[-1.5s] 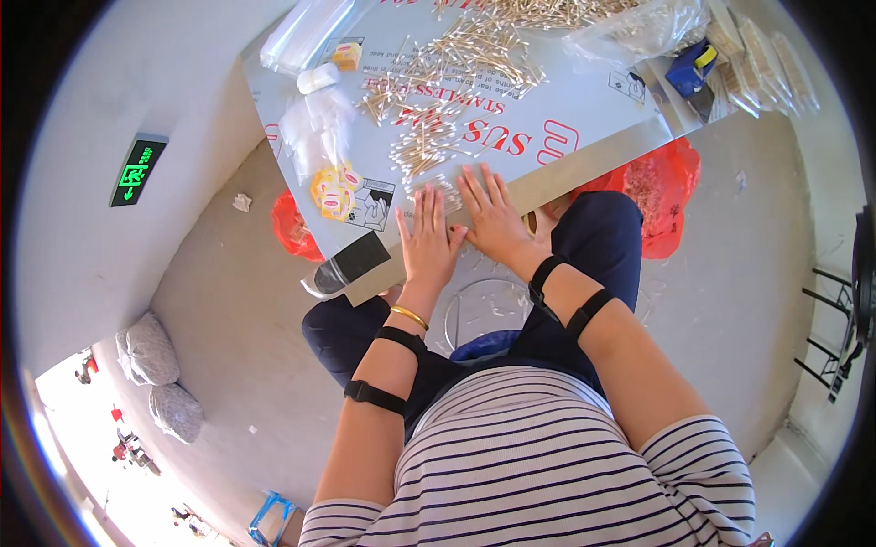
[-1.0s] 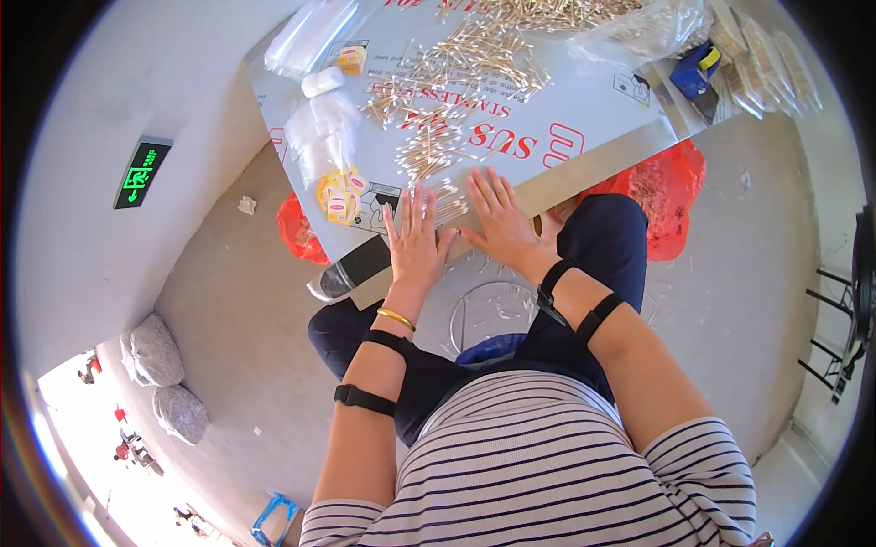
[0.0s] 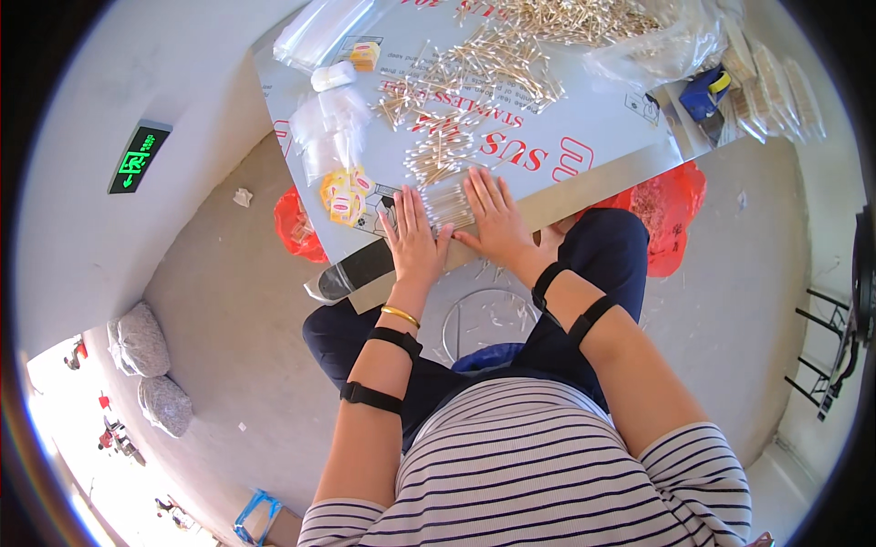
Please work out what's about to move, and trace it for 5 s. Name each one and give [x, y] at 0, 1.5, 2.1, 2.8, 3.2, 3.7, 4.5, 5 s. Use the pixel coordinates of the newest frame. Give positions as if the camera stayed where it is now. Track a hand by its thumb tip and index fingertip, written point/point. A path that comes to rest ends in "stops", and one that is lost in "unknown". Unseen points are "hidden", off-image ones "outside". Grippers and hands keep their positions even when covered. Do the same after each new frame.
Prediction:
left hand: [448, 223]/[411, 190] [434, 158]/[436, 133] [433, 167]/[427, 144] unknown
right hand: [454, 232]/[469, 178] [486, 159]/[482, 155] [494, 164]/[494, 153] stops

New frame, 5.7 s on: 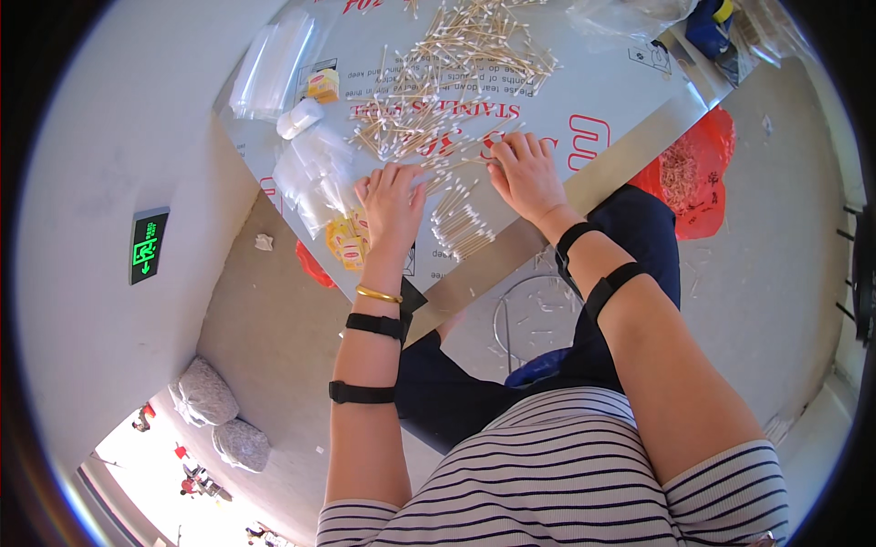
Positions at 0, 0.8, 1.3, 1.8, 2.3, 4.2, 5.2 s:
bunch of wooden cotton swabs: [460, 224] [460, 224] [460, 224] [460, 224] [460, 224] [451, 215] [447, 204]
left hand: [423, 184]/[422, 175] [416, 178]/[412, 175] [417, 189]/[413, 187] [415, 196]/[413, 196] [418, 199]/[416, 199] [417, 213]/[415, 202] [421, 211]/[391, 186]
right hand: [494, 165]/[497, 154] [495, 164]/[496, 153] [496, 165]/[496, 153] [497, 165]/[497, 153] [498, 163]/[497, 152] [443, 182]/[441, 178] [467, 161]/[458, 157]

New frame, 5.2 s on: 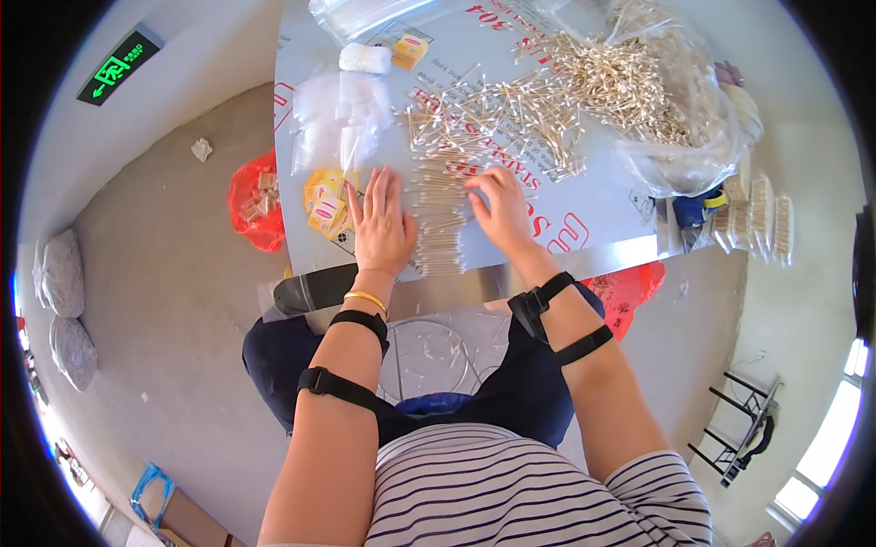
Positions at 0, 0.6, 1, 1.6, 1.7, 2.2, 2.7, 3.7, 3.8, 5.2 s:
right hand: [472, 197]/[470, 189] [475, 176]/[477, 172] [471, 176]/[473, 174] [460, 172]/[462, 170] [464, 175]/[467, 172] [481, 191]/[483, 187] [444, 193]/[449, 192] [489, 195]/[483, 174] [490, 198]/[484, 176] [470, 195]/[471, 166]

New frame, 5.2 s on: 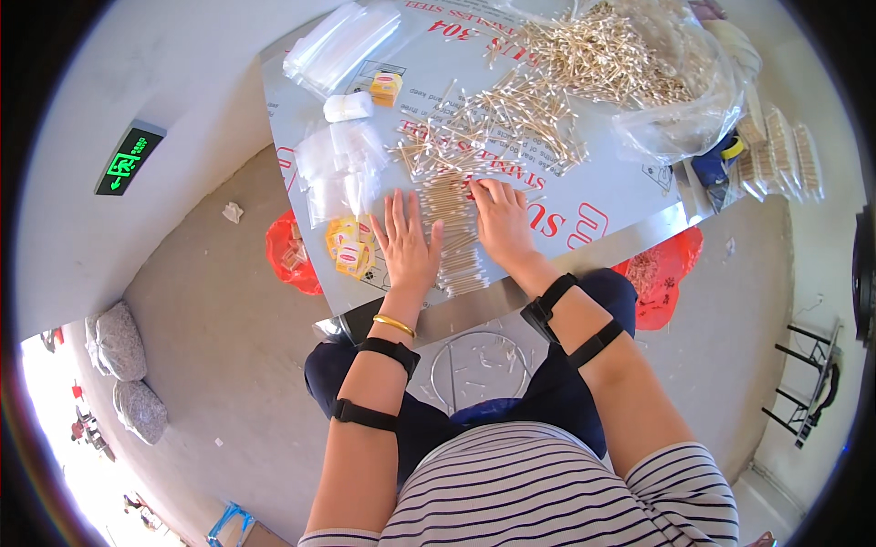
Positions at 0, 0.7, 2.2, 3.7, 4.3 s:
left hand: [439, 223]/[409, 194] [449, 218]/[426, 180] [456, 221]/[434, 181] [454, 220]/[422, 178] [453, 220]/[423, 180]
right hand: [480, 209]/[475, 181] [462, 200]/[448, 173] [446, 163]/[420, 153] [454, 177]/[454, 170] [457, 171]/[461, 169]

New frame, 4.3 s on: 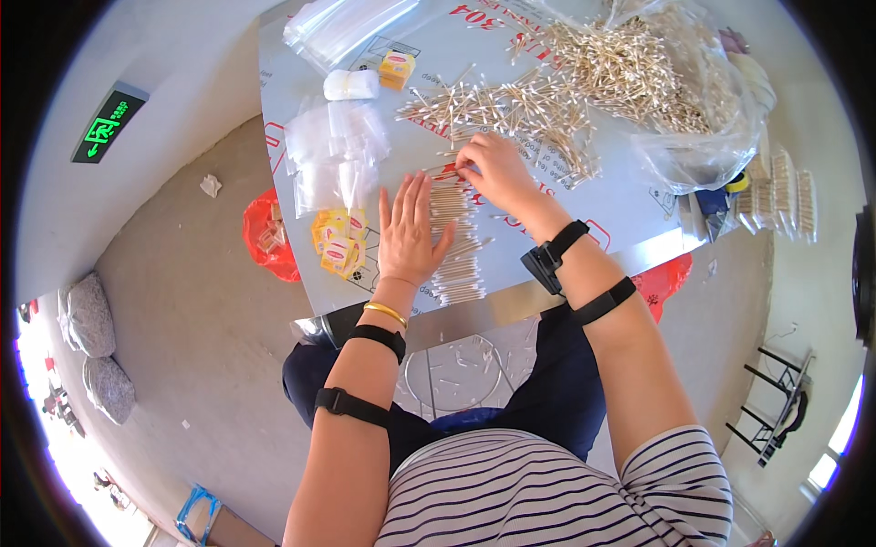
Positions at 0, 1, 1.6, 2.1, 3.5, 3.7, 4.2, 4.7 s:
left hand: [452, 223]/[426, 175] [450, 220]/[434, 177] [450, 220]/[433, 177] [450, 221]/[435, 178] [450, 220]/[427, 176] [449, 220]/[427, 176] [452, 221]/[422, 175] [443, 173]/[410, 131]
right hand: [462, 170]/[466, 167] [469, 181]/[471, 178] [462, 185]/[469, 181] [462, 186]/[467, 182] [457, 154]/[456, 153] [474, 152]/[469, 149] [490, 166]/[478, 153] [462, 173]/[463, 134]

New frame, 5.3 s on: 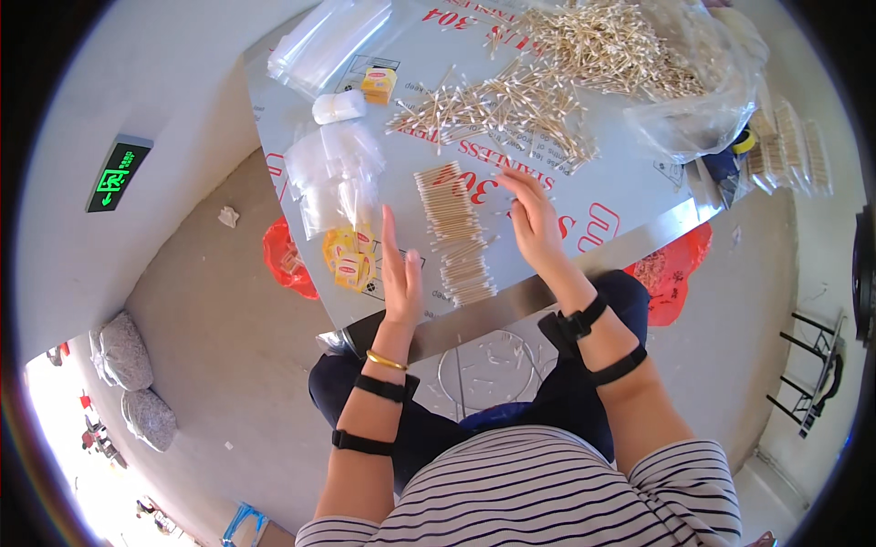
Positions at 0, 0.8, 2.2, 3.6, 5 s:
left hand: [413, 249]/[385, 210] [442, 250]/[405, 212] [446, 250]/[401, 211] [454, 272]/[422, 233] [477, 280]/[453, 235]
right hand: [511, 207]/[503, 167] [475, 248]/[482, 203] [441, 257]/[442, 210] [469, 281]/[491, 236] [488, 264]/[504, 220]

